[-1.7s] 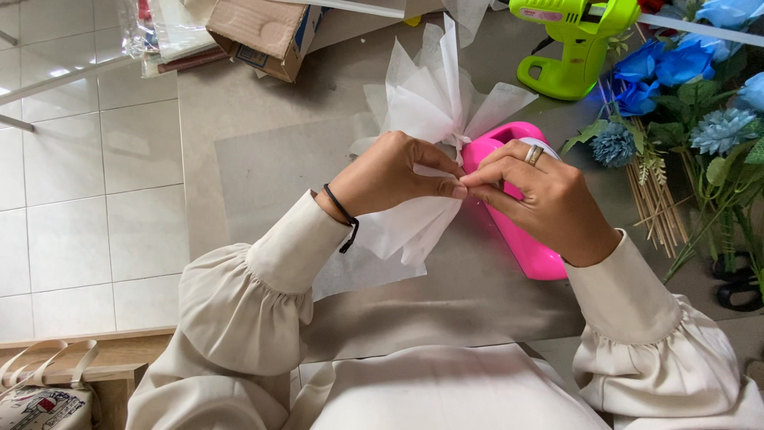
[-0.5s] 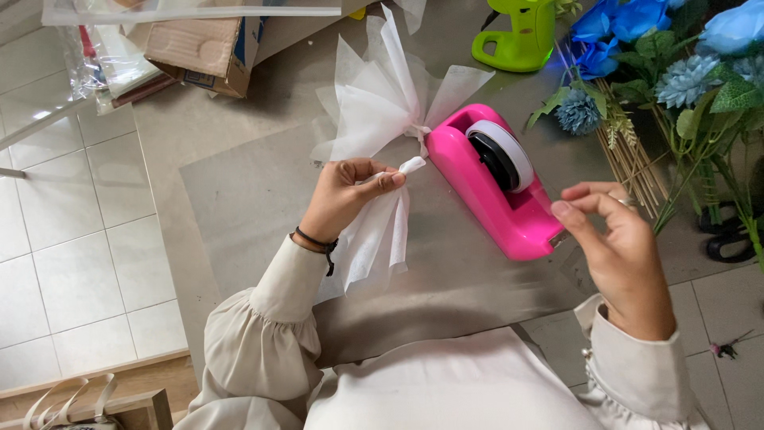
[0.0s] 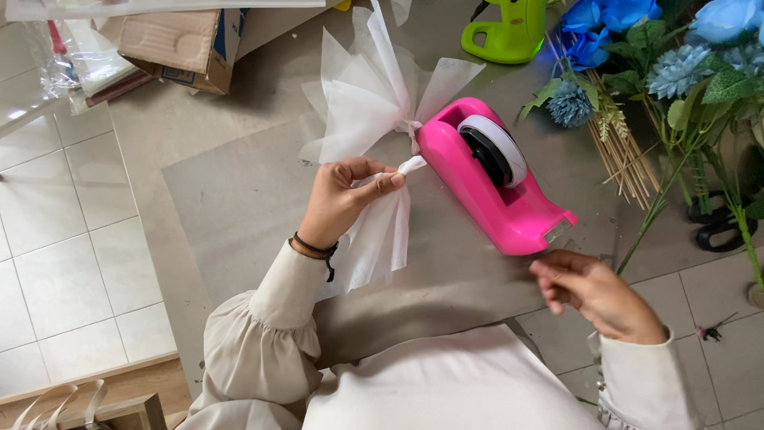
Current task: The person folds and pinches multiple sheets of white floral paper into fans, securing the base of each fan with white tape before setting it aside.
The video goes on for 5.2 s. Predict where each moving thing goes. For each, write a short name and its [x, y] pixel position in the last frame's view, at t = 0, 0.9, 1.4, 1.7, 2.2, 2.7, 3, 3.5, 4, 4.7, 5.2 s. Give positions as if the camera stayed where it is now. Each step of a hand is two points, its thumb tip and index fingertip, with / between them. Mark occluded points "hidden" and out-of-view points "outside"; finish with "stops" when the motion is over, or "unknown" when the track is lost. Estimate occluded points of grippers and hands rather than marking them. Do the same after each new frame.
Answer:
white floral paper fan: [378, 233] [398, 238] [385, 239] [356, 255] [381, 214] [356, 280] [405, 254] [380, 271] [392, 219] [411, 222] [384, 224]
left hand: [402, 177]/[400, 180] [417, 184]/[415, 180] [412, 174]/[414, 176] [415, 206]/[419, 213] [435, 197]/[423, 176] [428, 222]/[428, 242] [430, 229]/[427, 182] [416, 207]/[424, 225] [423, 181]/[404, 172] [423, 190]/[395, 171] [399, 176]/[408, 177]
right hand: [542, 270]/[539, 274] [425, 174]/[433, 174] [433, 178]/[435, 169] [433, 201]/[428, 165] [435, 172]/[439, 175] [433, 217]/[429, 189] [430, 193]/[436, 187] [432, 208]/[434, 204] [417, 165]/[427, 167] [411, 165]/[418, 163] [412, 174]/[417, 160]

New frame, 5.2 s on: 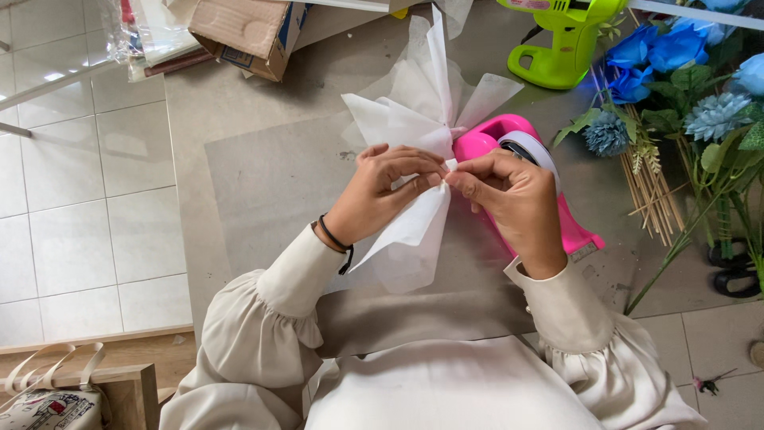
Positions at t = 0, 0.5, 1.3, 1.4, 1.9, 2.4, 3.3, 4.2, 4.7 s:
white floral paper fan: [415, 221] [424, 205] [425, 221] [423, 233] [423, 223] [402, 163] [425, 98] [469, 65] [469, 65]
white floral paper sheet: [284, 193] [284, 193] [284, 193] [284, 193] [284, 193] [284, 193] [299, 209] [314, 226] [309, 226]
left hand: [439, 177]/[445, 180] [444, 178]/[434, 176] [450, 179]/[445, 175] [455, 189]/[453, 185] [455, 225]/[456, 214] [424, 231]/[420, 223] [385, 258]/[356, 219] [353, 285]/[351, 276] [285, 271]/[270, 275]
right hand: [450, 177]/[455, 165] [448, 177]/[450, 166] [457, 173]/[467, 165] [457, 177]/[468, 166] [452, 205]/[464, 196] [432, 221]/[429, 213] [397, 184]/[379, 158] [380, 284]/[375, 273] [352, 182]/[374, 201]

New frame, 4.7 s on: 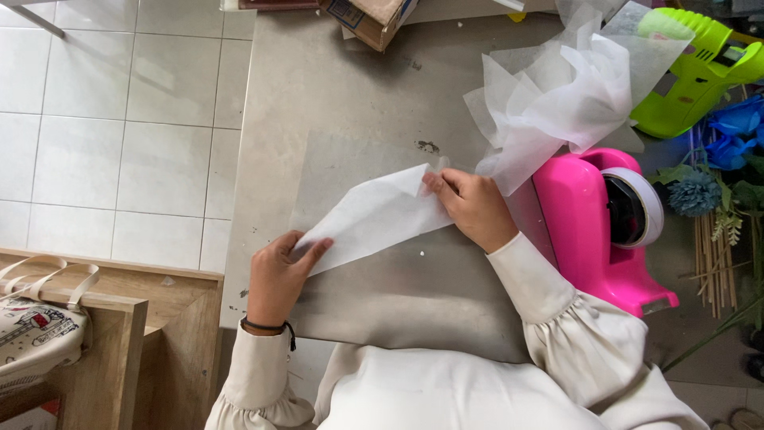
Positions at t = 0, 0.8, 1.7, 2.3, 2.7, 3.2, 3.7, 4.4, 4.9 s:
white floral paper sheet: [370, 209] [368, 204] [382, 203] [388, 209] [389, 208] [413, 153] [508, 130] [441, 145] [464, 155]
left hand: [334, 247]/[313, 247] [338, 208]/[335, 219] [358, 210]/[337, 207] [352, 219]/[327, 220] [359, 219]/[336, 215] [467, 169]/[441, 146] [492, 158]/[466, 149] [510, 167]/[495, 174] [521, 181]/[527, 179]
right hand: [428, 176]/[439, 201] [435, 230]/[448, 246] [454, 212]/[469, 180] [470, 218]/[480, 182] [396, 281]/[395, 287] [471, 177]/[459, 201] [498, 168]/[495, 194] [489, 207]/[491, 207] [533, 199]/[535, 188]

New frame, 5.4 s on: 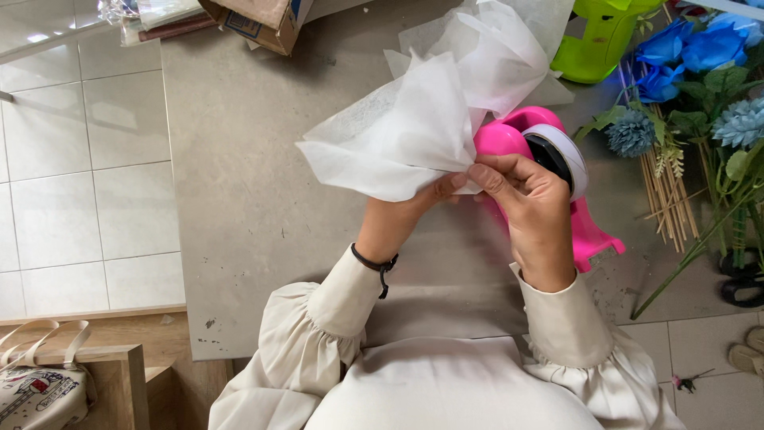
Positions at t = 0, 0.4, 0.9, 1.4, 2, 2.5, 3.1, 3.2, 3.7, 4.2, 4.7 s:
white floral paper sheet: [400, 137] [400, 140] [389, 143] [365, 149] [427, 225] [447, 241] [419, 236] [442, 205] [468, 221] [450, 237] [442, 224]
left hand: [468, 179]/[454, 156] [473, 182]/[435, 143] [455, 165]/[415, 143] [421, 146]/[421, 139] [484, 206]/[484, 190] [482, 193]/[491, 192] [469, 210]/[457, 200] [434, 186]/[416, 170] [514, 190]/[517, 160] [489, 207]/[481, 201] [473, 183]/[465, 178]
right hand: [471, 166]/[474, 163] [466, 170]/[468, 163] [449, 186]/[455, 170] [444, 187]/[444, 184] [492, 204]/[492, 191] [493, 193]/[488, 177] [487, 198]/[486, 191] [506, 178]/[509, 172] [516, 179]/[523, 166] [557, 206]/[552, 185] [589, 219]/[583, 232]

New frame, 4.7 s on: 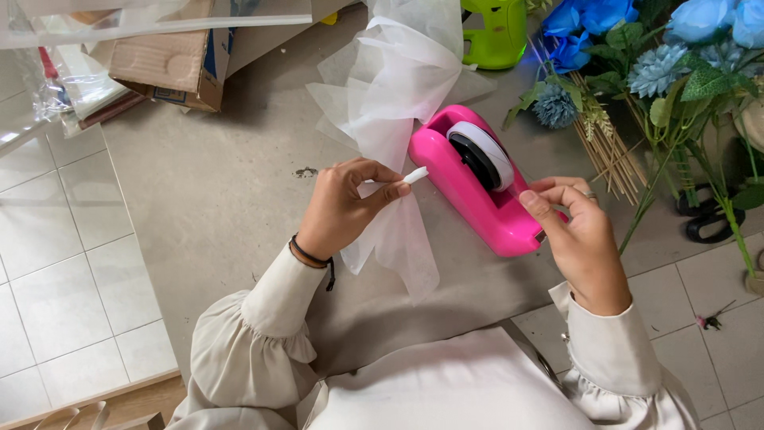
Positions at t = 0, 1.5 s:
white floral paper sheet: [392, 233] [418, 251]
left hand: [410, 188]/[403, 185] [449, 219]/[437, 219]
right hand: [530, 195]/[532, 208] [457, 205]/[457, 216]

